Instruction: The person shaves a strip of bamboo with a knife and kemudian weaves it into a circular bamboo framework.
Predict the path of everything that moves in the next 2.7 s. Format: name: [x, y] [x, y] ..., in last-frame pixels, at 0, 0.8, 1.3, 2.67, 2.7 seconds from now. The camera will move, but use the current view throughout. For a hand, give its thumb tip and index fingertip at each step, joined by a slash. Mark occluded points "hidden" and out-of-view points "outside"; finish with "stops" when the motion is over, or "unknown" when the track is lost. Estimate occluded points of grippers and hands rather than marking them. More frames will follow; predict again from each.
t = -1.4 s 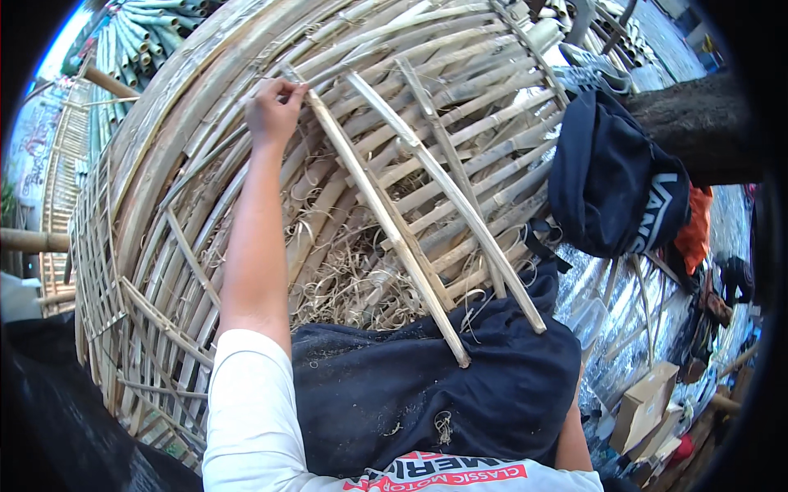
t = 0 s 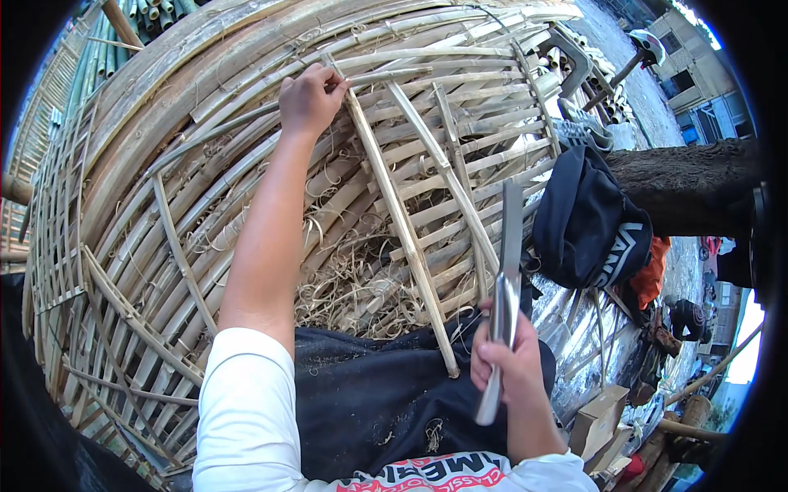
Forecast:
steel knife with metal handle: [505, 301] [394, 146] [394, 151] [387, 143] [389, 140]
right hand: [477, 345]/[476, 305] [383, 134]/[387, 137] [383, 138]/[385, 144] [380, 124]/[383, 137] [382, 123]/[384, 136]

